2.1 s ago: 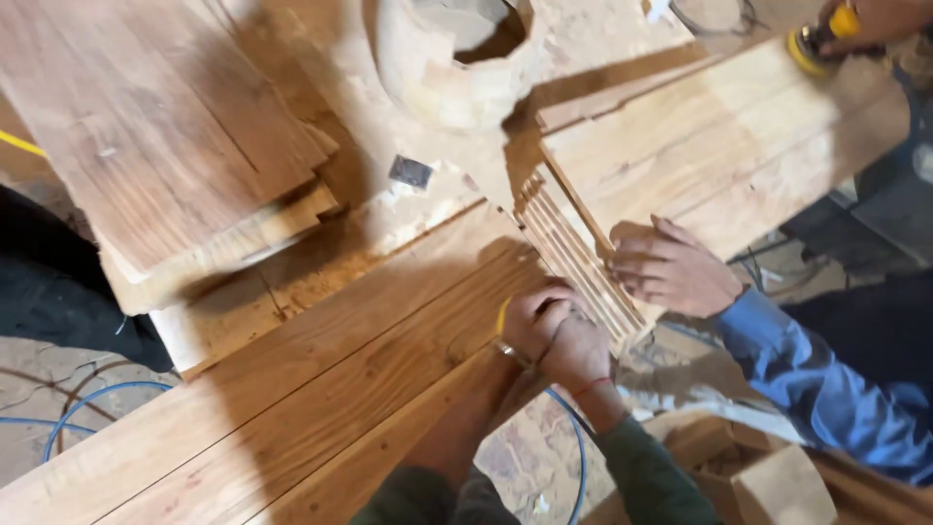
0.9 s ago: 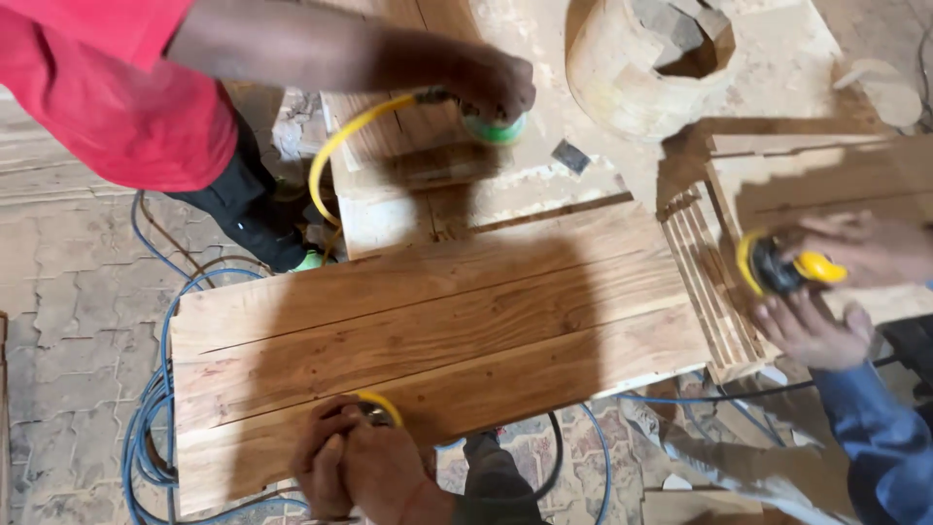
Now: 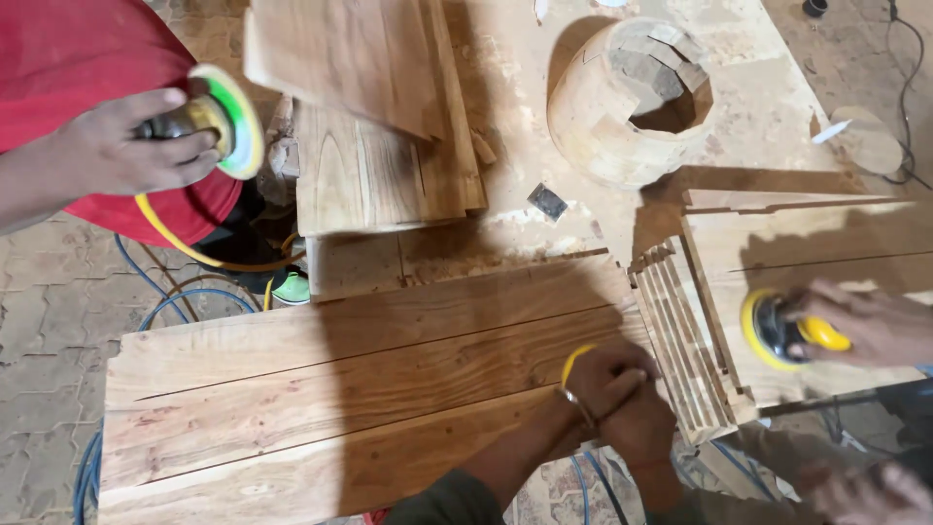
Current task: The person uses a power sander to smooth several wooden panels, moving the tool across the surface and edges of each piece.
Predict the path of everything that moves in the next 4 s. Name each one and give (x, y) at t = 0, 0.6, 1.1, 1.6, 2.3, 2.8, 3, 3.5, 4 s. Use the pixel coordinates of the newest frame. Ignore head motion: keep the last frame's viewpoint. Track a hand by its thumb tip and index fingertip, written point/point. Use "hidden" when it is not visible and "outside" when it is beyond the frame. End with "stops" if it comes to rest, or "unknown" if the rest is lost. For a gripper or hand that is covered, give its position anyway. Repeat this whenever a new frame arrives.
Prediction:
yellow and black power sander: (595, 375) (403, 327) (372, 294) (542, 279) (585, 357) (498, 384) (482, 380) (526, 508) outside
long three-plank wooden panel: (382, 391) (382, 391) (382, 391) (382, 391) (382, 391) (413, 367) (434, 349) (425, 400) (374, 508)
left hand: (636, 376)/(647, 374) (392, 317)/(407, 307) (363, 273)/(384, 264) (553, 232)/(564, 230) (613, 327)/(619, 320) (257, 379)/(240, 354) (180, 376)/(158, 379) (192, 514)/outside outside
right hand: (592, 383)/(601, 375) (389, 340)/(390, 337) (365, 309)/(369, 308) (528, 279)/(540, 259) (580, 363)/(591, 333) (487, 405)/(521, 358) (477, 399)/(516, 358) outside/(535, 494) outside

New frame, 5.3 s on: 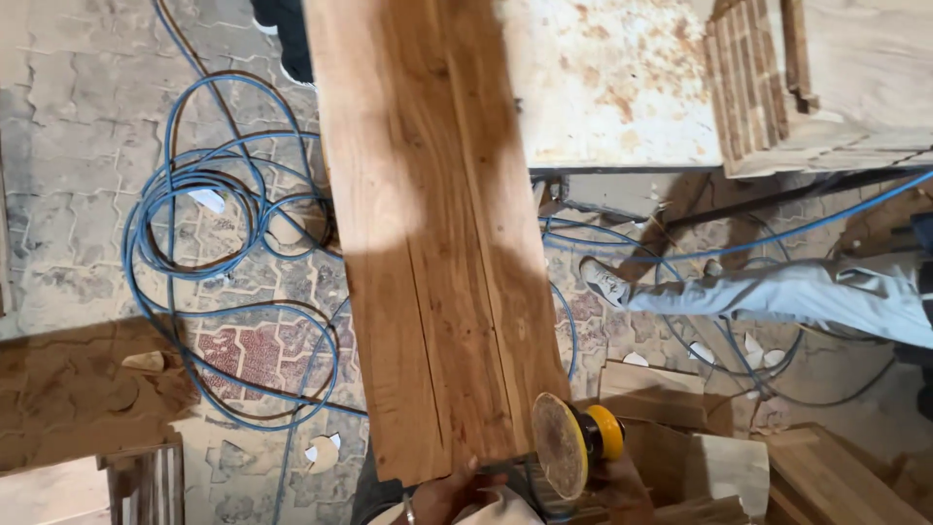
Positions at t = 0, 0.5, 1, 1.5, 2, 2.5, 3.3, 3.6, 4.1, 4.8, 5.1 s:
yellow and black power sander: (576, 440) (587, 381) (626, 226) (583, 105) (576, 124) (511, 61) outside outside (588, 11) (627, 18) (623, 8)
long three-plank wooden panel: (440, 219) (402, 213) (387, 156) (366, 109) (392, 99) (400, 171) stops
left hand: (470, 458)/(476, 443) (370, 361)/(367, 357) (324, 185)/(319, 191) (356, 166)/(364, 175) (480, 194)/(494, 151) (477, 146)/(461, 81) outside outside outside outside outside
right hand: (595, 435)/(592, 406) (596, 401)/(589, 382) (634, 247)/(623, 255) (591, 131)/(606, 111) (578, 144)/(609, 95) (505, 88)/(530, 33) outside (436, 16)/(443, 7) (582, 34)/(594, 22) (622, 36)/(635, 23) (615, 26)/(629, 12)

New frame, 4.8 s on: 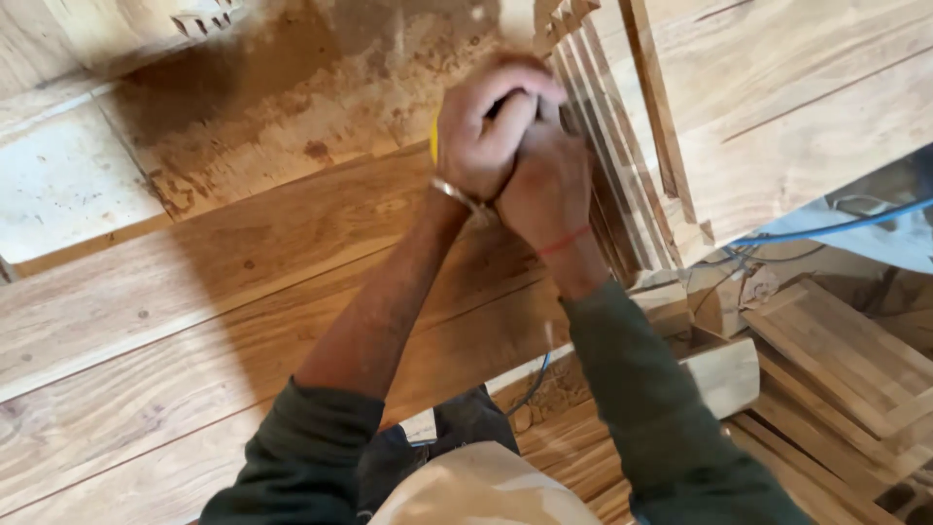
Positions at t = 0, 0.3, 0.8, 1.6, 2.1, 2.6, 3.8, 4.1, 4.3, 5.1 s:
yellow and black power sander: (490, 128) (480, 132) (447, 139) (242, 222) (248, 230) (488, 148) (239, 218) (453, 148) (500, 143) (554, 139)
left hand: (525, 80)/(546, 82) (511, 93)/(532, 92) (464, 111)/(483, 104) (206, 224)/(226, 201) (190, 230)/(199, 210) (528, 116)/(537, 114) (196, 208)/(202, 198) (464, 126)/(469, 115) (514, 77)/(517, 74) (629, 103)/(614, 91)
right hand: (488, 143)/(503, 115) (474, 143)/(490, 114) (439, 146)/(456, 121) (243, 258)/(245, 260) (238, 268)/(228, 258) (457, 187)/(478, 127) (236, 296)/(216, 242) (431, 210)/(433, 166) (477, 162)/(482, 124) (558, 177)/(563, 140)

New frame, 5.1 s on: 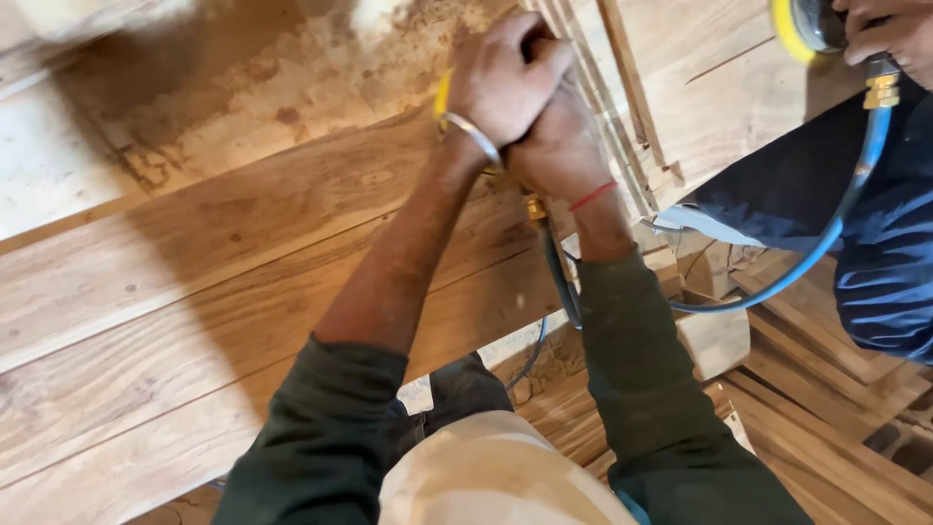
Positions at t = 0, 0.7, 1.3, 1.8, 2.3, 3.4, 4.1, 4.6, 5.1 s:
yellow and black power sander: (496, 95) (546, 267) (476, 140) (355, 246) (234, 313) (248, 334) (502, 201) (489, 151) (543, 250)
left hand: (564, 51)/(549, 43) (612, 257)/(602, 253) (522, 98)/(526, 93) (357, 225)/(370, 213) (205, 322)/(217, 299) (222, 353)/(229, 330) (545, 190)/(550, 178) (532, 140)/(542, 128) (593, 258)/(604, 242)
right hand: (503, 133)/(504, 94) (547, 307)/(572, 244) (485, 148)/(497, 105) (335, 273)/(339, 242) (232, 357)/(216, 338) (234, 375)/(227, 359) (492, 220)/(513, 172) (487, 168)/(512, 126) (529, 280)/(556, 242)

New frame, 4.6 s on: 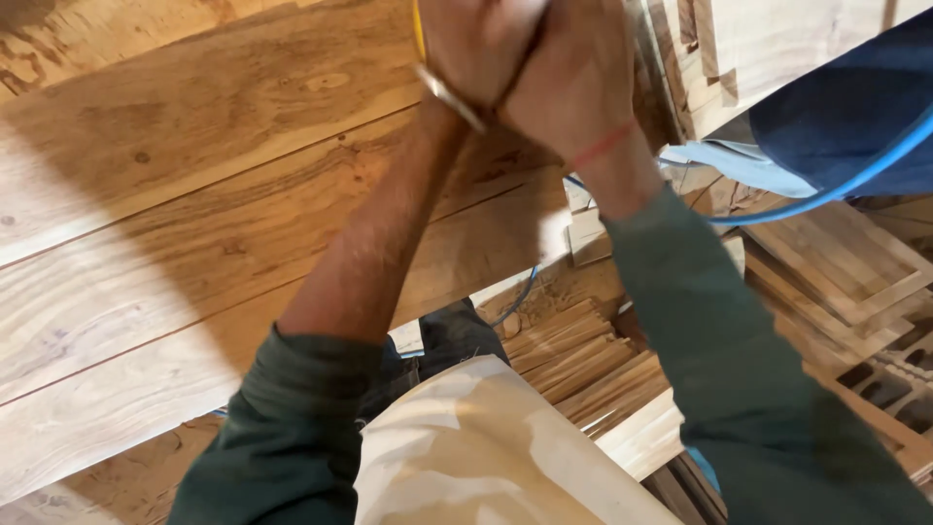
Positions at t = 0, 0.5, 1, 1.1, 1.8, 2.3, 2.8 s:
yellow and black power sander: (488, 32) (549, 164) (342, 172) (283, 191) (588, 260) (599, 245) (594, 235)
left hand: (544, 14)/outside (608, 173)/(624, 154) (320, 191)/(337, 158) (245, 223)/(260, 185) (449, 260)/(460, 184) (422, 234)/(470, 177) (417, 234)/(466, 176)
right hand: (487, 59)/outside (531, 202)/(566, 155) (316, 221)/(313, 207) (263, 246)/(254, 230) (572, 286)/(622, 220) (595, 274)/(629, 211) (590, 268)/(631, 202)

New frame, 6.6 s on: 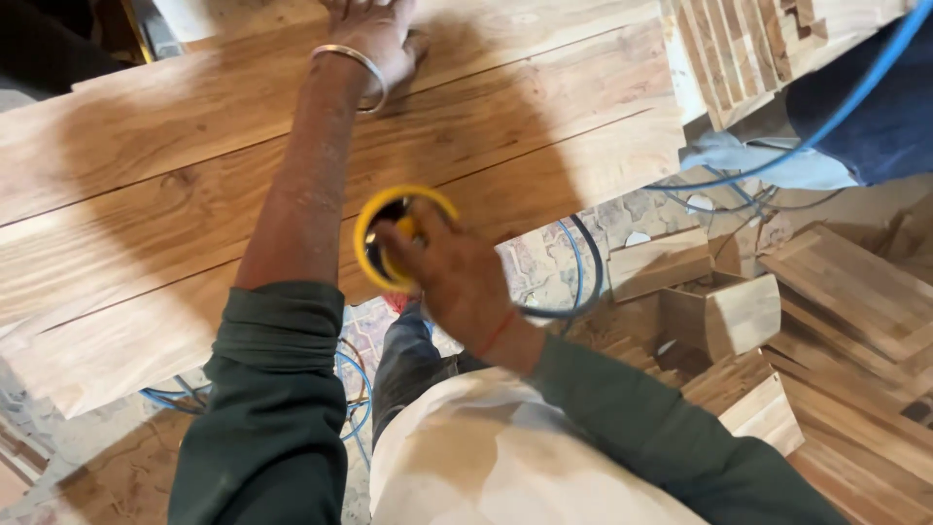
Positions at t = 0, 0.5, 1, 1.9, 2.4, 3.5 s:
yellow and black power sander: (405, 238) (385, 258) (620, 110) (280, 224) (360, 158) (338, 119)
right hand: (407, 254)/(374, 221) (386, 285)/(355, 259) (604, 145)/(649, 68) (279, 257)/(257, 234) (357, 176)/(354, 175) (315, 144)/(310, 150)

